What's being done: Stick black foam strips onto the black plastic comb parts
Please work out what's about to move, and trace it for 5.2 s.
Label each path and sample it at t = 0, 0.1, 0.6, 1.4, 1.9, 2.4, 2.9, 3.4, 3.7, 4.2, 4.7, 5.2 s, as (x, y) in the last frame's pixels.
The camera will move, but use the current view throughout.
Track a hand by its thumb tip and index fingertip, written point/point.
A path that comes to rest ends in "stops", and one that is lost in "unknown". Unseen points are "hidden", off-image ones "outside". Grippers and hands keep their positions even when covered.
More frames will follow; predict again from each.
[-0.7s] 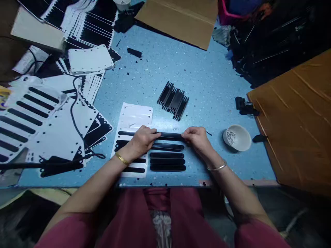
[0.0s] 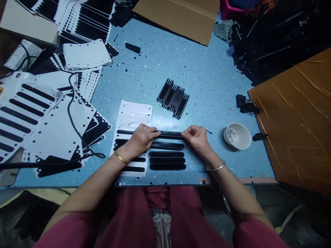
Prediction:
bunch of foam-covered black comb parts: (168, 153) (167, 152) (167, 155) (162, 153) (166, 157) (164, 152) (172, 148) (139, 182) outside (59, 218) hidden hidden
left hand: (155, 135)/(161, 133) (155, 136)/(161, 133) (172, 148)/(173, 135) (171, 165)/(164, 139) (163, 155)/(164, 140) (161, 184)/(164, 177) (172, 165)/(163, 160) (128, 207)/(119, 193) outside (50, 217)/(33, 214) (66, 213)/(69, 204) (165, 95)/(162, 89)
right hand: (181, 133)/(185, 135) (185, 131)/(187, 133) (178, 132)/(178, 137) (163, 143)/(162, 136) (164, 140)/(166, 138) (168, 146)/(172, 139) (171, 152)/(178, 145) (143, 195)/(153, 169) outside/(60, 241) (90, 233)/(95, 218) (182, 128)/(180, 124) (174, 105)/(184, 106)

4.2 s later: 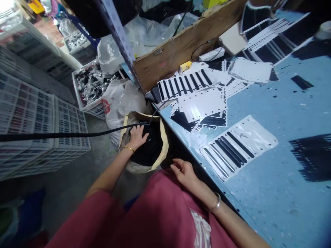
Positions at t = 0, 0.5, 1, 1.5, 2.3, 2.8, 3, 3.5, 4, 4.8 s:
black plastic comb part: hidden hidden hidden (319, 163) (309, 186) (287, 186) (288, 186) (288, 186) (288, 186) (274, 187)
black plastic comb part: hidden hidden hidden (307, 152) (304, 150) (309, 169) (314, 179) (293, 177) (310, 185) (278, 183)
left hand: (146, 136)/(142, 127) (162, 143)/(159, 139) (312, 140)/(310, 132) (293, 151)/(288, 147) (304, 154)/(293, 151) (298, 170)/(299, 164) (297, 178)/(299, 172) (283, 169)/(286, 169) (300, 172)/(326, 181) (257, 172)/(260, 168)
right hand: (170, 167)/(169, 161) (317, 187)/(310, 181) (310, 157)/(321, 168) (313, 163)/(318, 176) (300, 201)/(312, 197) (295, 196)/(301, 192) outside/(328, 194) outside/(278, 244) outside/(314, 184) (278, 202)/(289, 196)

